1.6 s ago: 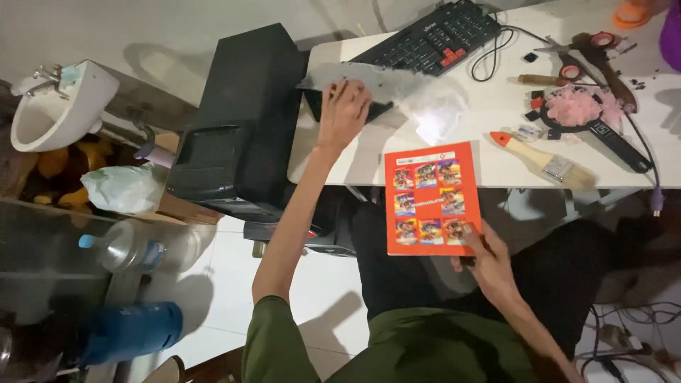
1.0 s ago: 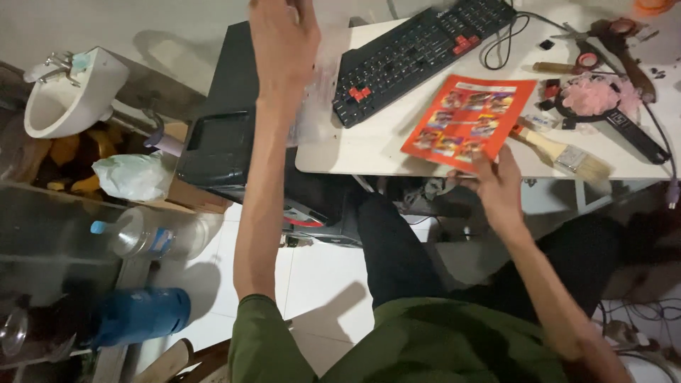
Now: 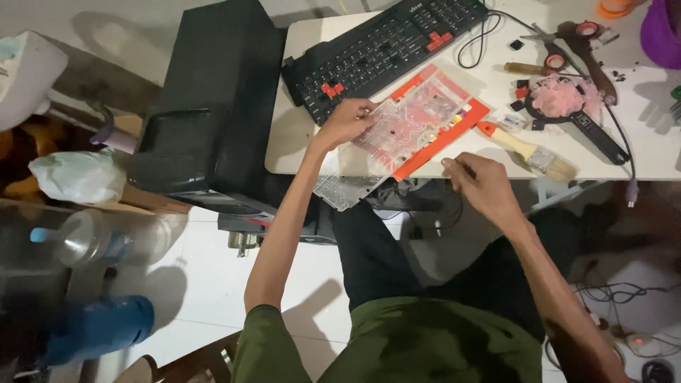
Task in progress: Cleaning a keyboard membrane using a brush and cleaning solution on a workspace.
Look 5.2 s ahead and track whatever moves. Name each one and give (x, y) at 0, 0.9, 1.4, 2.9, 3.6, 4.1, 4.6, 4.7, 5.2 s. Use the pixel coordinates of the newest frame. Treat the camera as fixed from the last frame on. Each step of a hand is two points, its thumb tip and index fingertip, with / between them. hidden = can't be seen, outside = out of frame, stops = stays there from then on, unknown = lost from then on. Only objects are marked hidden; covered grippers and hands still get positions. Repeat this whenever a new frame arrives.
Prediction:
transparent keyboard membrane sheet: (394, 136) (404, 116) (415, 102) (412, 97) (406, 99) (407, 91) stops
small white eraser: (515, 122) hidden hidden hidden (409, 117) (401, 105) (399, 117) (401, 115) (396, 112)
left hand: (374, 117)/(377, 112) (373, 114)/(378, 103) (373, 129)/(374, 103) (396, 160)/(382, 129) (388, 156)/(381, 131) stops
right hand: (447, 160)/(451, 180) (467, 72)/(482, 58) (463, 28)/(471, 20) (501, 114)/(511, 108) (415, 131)/(413, 115) (407, 123)/(403, 110) (401, 134)/(398, 121) (404, 130)/(403, 116) (401, 127)/(399, 113)

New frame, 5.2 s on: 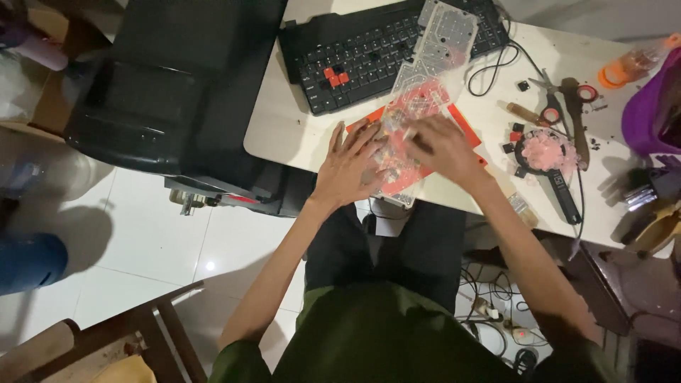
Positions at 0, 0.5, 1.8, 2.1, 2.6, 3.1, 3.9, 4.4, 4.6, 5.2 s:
transparent keyboard membrane sheet: (421, 102) (426, 113) (418, 125) stops
small white eraser: (410, 134) (421, 127) (440, 118) (444, 113) (442, 117) (444, 113) (462, 102) (455, 101) (444, 109) (437, 117)
right hand: (405, 143)/(408, 128) (412, 135)/(415, 113) (436, 124)/(436, 109) (443, 121)/(442, 103) (440, 124)/(439, 110) (438, 120)/(442, 103) (456, 105)/(459, 89) (452, 108)/(453, 92) (437, 116)/(439, 101) (431, 127)/(430, 112)

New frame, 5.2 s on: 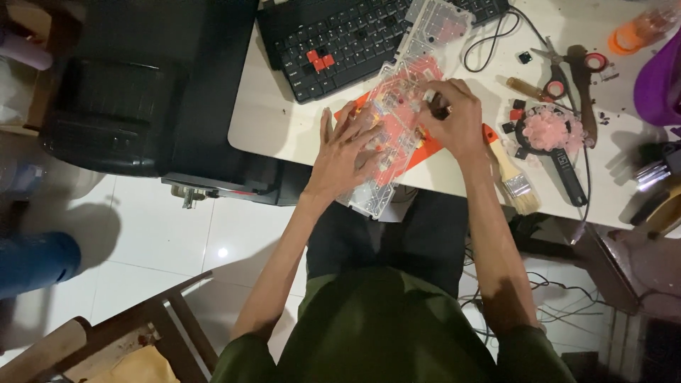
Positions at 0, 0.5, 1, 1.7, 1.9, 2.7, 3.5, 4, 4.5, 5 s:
small white eraser: (429, 96) (436, 93) (428, 92) (425, 87) (414, 97) (419, 87) (428, 77) (426, 71) (404, 77) (390, 95)
right hand: (423, 107)/(421, 91) (430, 101)/(431, 87) (420, 102)/(422, 85) (423, 98)/(422, 74) (409, 106)/(411, 87) (414, 94)/(415, 79) (418, 87)/(426, 70) (416, 78)/(422, 61) (402, 84)/(398, 66) (387, 103)/(380, 85)

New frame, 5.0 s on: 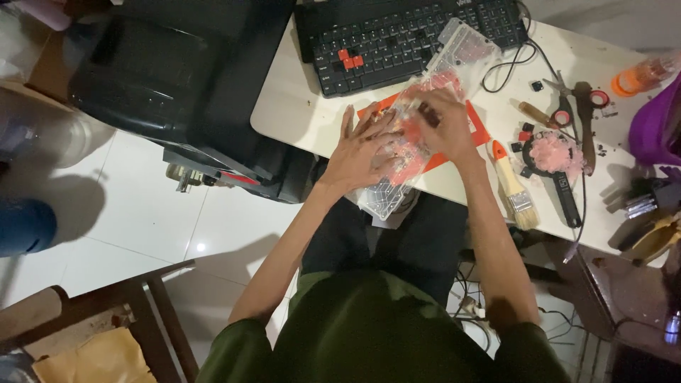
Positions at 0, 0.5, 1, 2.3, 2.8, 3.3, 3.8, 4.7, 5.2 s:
small white eraser: (415, 105) (409, 102) (416, 91) (426, 79) (425, 77) (412, 90) (404, 99) (416, 86) (415, 91)
right hand: (411, 113)/(408, 95) (406, 113)/(403, 94) (410, 101)/(412, 85) (419, 89)/(422, 73) (415, 87)/(421, 71) (407, 99)/(409, 83) (398, 108)/(398, 91) (409, 98)/(413, 83) (408, 101)/(410, 87)

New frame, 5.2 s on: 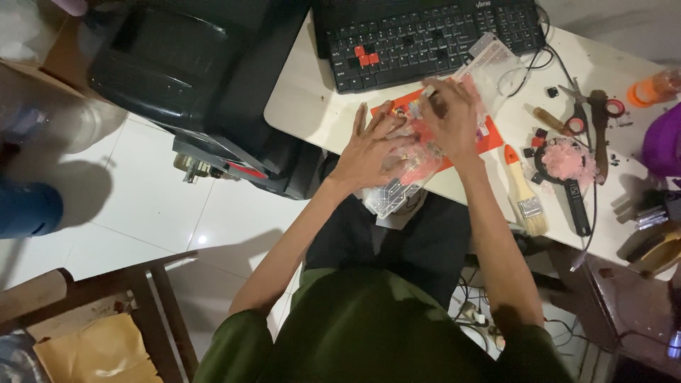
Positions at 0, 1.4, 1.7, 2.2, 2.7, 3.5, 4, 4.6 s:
small white eraser: (429, 91) (449, 79) (433, 97) (426, 106) (420, 106) (453, 88) (454, 91) (453, 100)
right hand: (422, 101)/(425, 87) (439, 90)/(445, 75) (427, 106)/(429, 90) (420, 116)/(423, 99) (418, 116)/(418, 99) (447, 99)/(451, 80) (446, 100)/(453, 84) (446, 112)/(450, 99)

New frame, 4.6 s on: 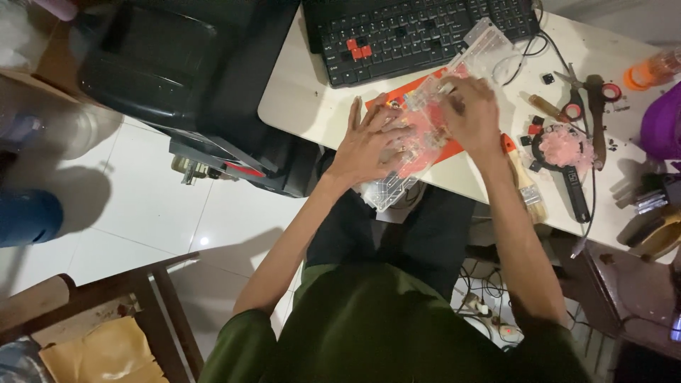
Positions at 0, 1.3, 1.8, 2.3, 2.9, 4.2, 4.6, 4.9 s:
small white eraser: (447, 88) (442, 102) (448, 107) (451, 107) (472, 92) (462, 119) (464, 117) (491, 94)
right hand: (441, 100)/(444, 88) (433, 113)/(442, 92) (443, 118)/(446, 101) (448, 116)/(450, 99) (470, 101)/(472, 82) (459, 131)/(459, 115) (462, 125)/(463, 109) (484, 102)/(489, 88)

